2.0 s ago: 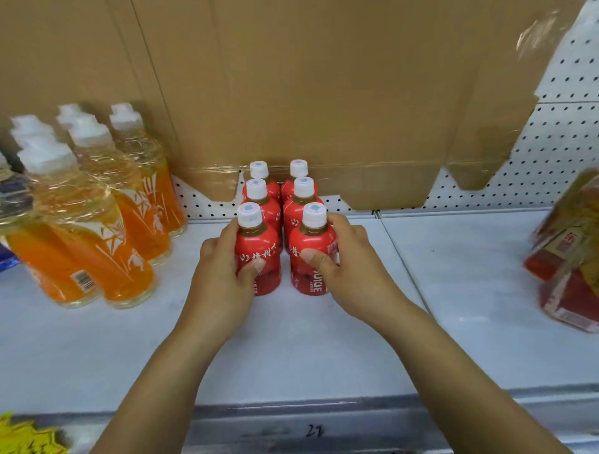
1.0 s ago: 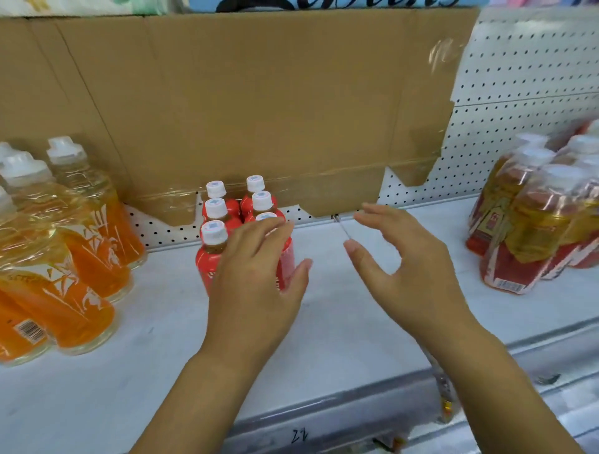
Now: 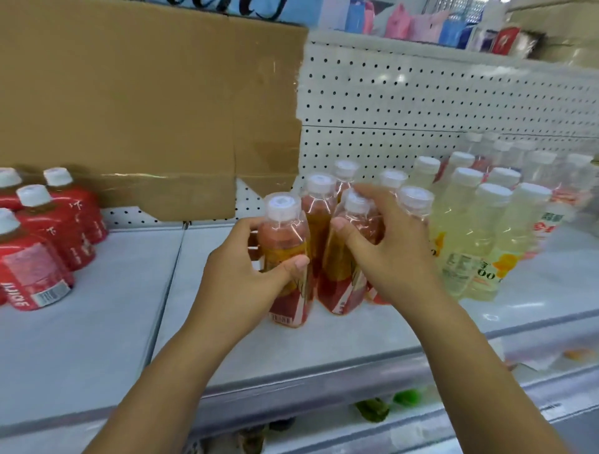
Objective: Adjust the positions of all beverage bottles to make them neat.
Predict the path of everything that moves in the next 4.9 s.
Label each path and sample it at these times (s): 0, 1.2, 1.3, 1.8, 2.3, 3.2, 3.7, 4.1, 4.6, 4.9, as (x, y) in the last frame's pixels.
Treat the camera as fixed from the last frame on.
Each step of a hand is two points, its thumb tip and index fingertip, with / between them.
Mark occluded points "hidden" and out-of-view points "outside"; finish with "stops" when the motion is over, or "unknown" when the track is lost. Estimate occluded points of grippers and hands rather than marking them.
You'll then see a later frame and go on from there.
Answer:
amber energy drink bottle: (285, 262) (201, 200) (202, 198) (202, 196) (208, 194) (200, 168) stops
amber energy drink bottle: (348, 255) (230, 201) (229, 200) (232, 198) (233, 194) (238, 171) stops
amber energy drink bottle: (317, 220) (317, 220) (317, 220) (317, 220) (317, 220) (316, 233) (305, 238) (291, 241) (229, 243) (192, 227)
amber energy drink bottle: (410, 220) (410, 220) (410, 220) (410, 220) (410, 220) (400, 247) (374, 249) (341, 245) (278, 242) (249, 224)
left hand: (303, 258)/(280, 224) (206, 219)/(189, 183) (209, 219)/(192, 180) (210, 216)/(189, 166) (205, 219)/(202, 188) (336, 225)/(318, 180) (315, 243)/(303, 197) (301, 239)/(287, 188) (245, 241)/(237, 183) (192, 223)/(197, 180)
right hand: (338, 220)/(354, 187) (203, 184)/(232, 155) (205, 181)/(233, 153) (221, 177)/(241, 153) (226, 179)/(242, 152) (391, 220)/(404, 183) (363, 224)/(374, 192) (329, 219)/(338, 187) (268, 211)/(277, 177) (236, 195)/(251, 166)

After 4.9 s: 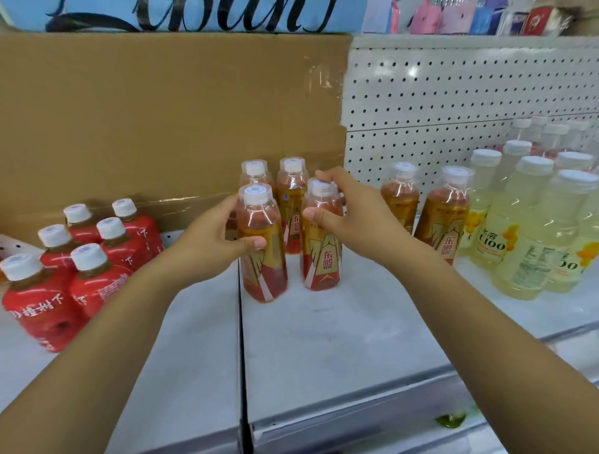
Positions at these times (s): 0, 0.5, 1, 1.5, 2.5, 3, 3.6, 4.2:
amber energy drink bottle: (261, 244) (255, 236) (261, 229) (257, 189) stops
amber energy drink bottle: (321, 236) (304, 228) (305, 222) (300, 185) stops
amber energy drink bottle: (400, 198) (400, 198) (400, 198) (400, 198) (373, 246) (270, 257) (265, 247) (275, 224)
amber energy drink bottle: (445, 215) (445, 215) (445, 215) (445, 215) (408, 238) (317, 251) (314, 243) (342, 251)
left hand: (263, 241)/(261, 197) (263, 231)/(243, 194) (271, 261)/(247, 230) (315, 239)/(289, 222) (389, 279)/(361, 240) (281, 291)/(266, 259) (275, 280)/(254, 251) (488, 177)/(465, 158)
right hand: (306, 208)/(315, 178) (289, 207)/(316, 164) (302, 256)/(311, 227) (371, 219)/(379, 207) (398, 272)/(405, 254) (308, 287)/(319, 265) (308, 277)/(330, 246) (523, 174)/(522, 155)

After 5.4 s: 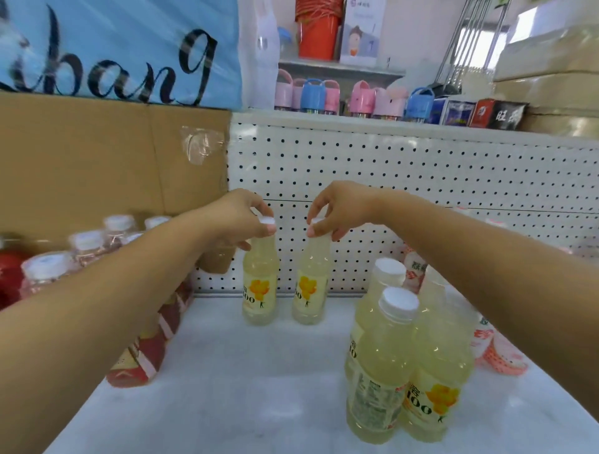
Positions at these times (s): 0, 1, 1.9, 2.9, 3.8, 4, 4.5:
pale yellow C100 bottle: (260, 273) (271, 260) (313, 270) stops
pale yellow C100 bottle: (312, 273) (307, 261) (317, 227) stops
pale yellow C100 bottle: (373, 309) (373, 309) (345, 308) (278, 280) (281, 237) stops
pale yellow C100 bottle: (433, 286) (433, 286) (406, 282) (323, 281) (323, 240) stops
pale yellow C100 bottle: (382, 367) (382, 367) (382, 367) (382, 367) (365, 367) (363, 368) (337, 366)
pale yellow C100 bottle: (438, 370) (438, 370) (438, 370) (438, 370) (410, 347) (400, 345) (394, 346)
left hand: (278, 228)/(274, 220) (301, 210)/(292, 192) (365, 248)/(368, 242) (294, 230)/(296, 221) (389, 334)/(421, 305) (411, 340)/(400, 293) (375, 334)/(362, 298)
right hand: (307, 233)/(310, 223) (305, 211)/(315, 201) (394, 258)/(399, 258) (316, 238)/(328, 227) (432, 318)/(412, 292) (414, 314)/(391, 283) (410, 313)/(390, 283)

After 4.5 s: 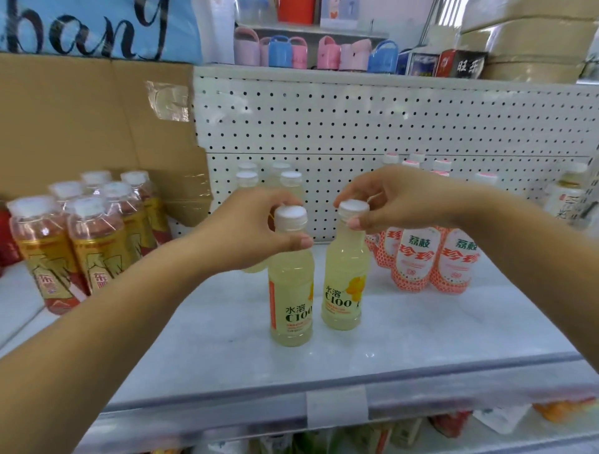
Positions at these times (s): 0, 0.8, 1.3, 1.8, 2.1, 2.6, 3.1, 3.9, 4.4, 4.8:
pale yellow C100 bottle: (291, 278) (247, 242) (249, 238) (247, 236) (247, 236) (251, 239) stops
pale yellow C100 bottle: (346, 267) (293, 239) (286, 237) (285, 237) (285, 237) (291, 232) stops
pink lychee soda bottle: (416, 248) (416, 248) (416, 248) (416, 248) (416, 248) (416, 248) (426, 231) (414, 226) stops
pink lychee soda bottle: (461, 245) (461, 245) (461, 245) (461, 245) (461, 245) (461, 245) (460, 232) (437, 225) stops
left hand: (314, 240)/(307, 216) (258, 229)/(222, 189) (261, 259)/(249, 233) (261, 256)/(245, 237) (262, 259)/(244, 236) (352, 244)/(338, 227) (445, 247)/(423, 223) (439, 240)/(398, 210) (437, 245)/(406, 221) (461, 280)/(436, 251)
right hand: (348, 227)/(334, 206) (291, 209)/(311, 180) (270, 259)/(288, 228) (272, 263)/(287, 235) (272, 264)/(289, 236) (395, 225)/(399, 206) (454, 246)/(448, 227) (436, 252)/(424, 222) (442, 251)/(433, 222) (510, 284)/(498, 244)

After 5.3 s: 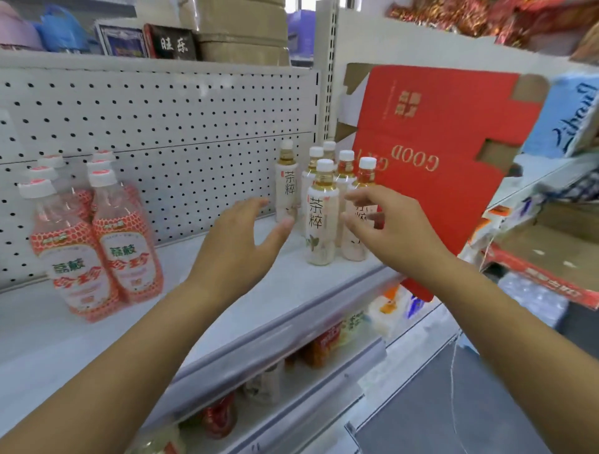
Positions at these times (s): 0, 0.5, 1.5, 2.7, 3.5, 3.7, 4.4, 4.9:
white-label tea bottle: (287, 183) (287, 183) (246, 185) (240, 147) stops
white-label tea bottle: (328, 152) (328, 152) (278, 175) (285, 148) stops
white-label tea bottle: (312, 173) (312, 173) (312, 173) (318, 168) (276, 188) (262, 188) (266, 186) (268, 182)
white-label tea bottle: (344, 178) (344, 178) (344, 178) (344, 178) (308, 167) (291, 180) stops
left hand: (289, 218)/(269, 196) (299, 112)/(294, 114) (244, 144)/(243, 141) (323, 154)/(316, 145) (271, 147)/(270, 143) (254, 152)/(251, 149) (255, 154)/(256, 146) (255, 153)/(256, 144)
right hand: (344, 216)/(342, 198) (327, 125)/(324, 127) (261, 143)/(266, 146) (325, 153)/(325, 158) (301, 154)/(300, 153) (278, 154)/(281, 151) (278, 153)/(277, 151) (284, 155)/(272, 152)

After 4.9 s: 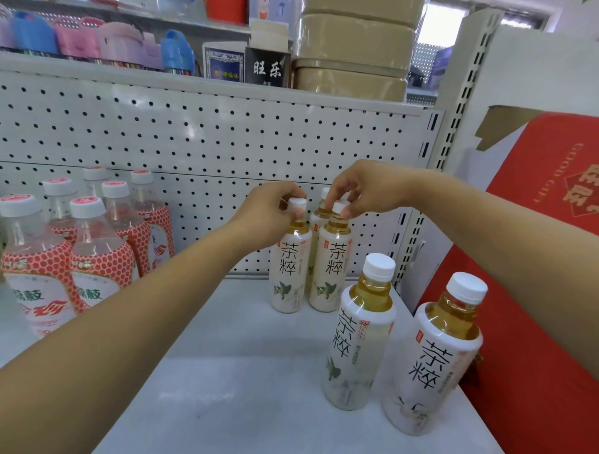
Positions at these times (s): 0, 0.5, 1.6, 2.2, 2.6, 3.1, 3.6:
white-label tea bottle: (290, 257) (293, 258) (313, 270) stops
white-label tea bottle: (360, 334) (360, 334) (360, 334) (353, 323) (333, 313) (284, 276) (293, 272)
white-label tea bottle: (434, 356) (434, 356) (434, 356) (432, 347) (419, 336) (348, 279) (334, 273)
left hand: (300, 208)/(307, 196) (303, 253)/(299, 211) (305, 237)/(285, 212) (364, 363)/(361, 304) (348, 375)/(333, 322) (304, 322)/(284, 287) (312, 314)/(295, 279)
right hand: (343, 218)/(326, 209) (338, 250)/(332, 221) (366, 239)/(364, 226) (426, 400)/(419, 340) (404, 380)/(410, 335) (352, 307)/(358, 278) (343, 300)/(347, 267)

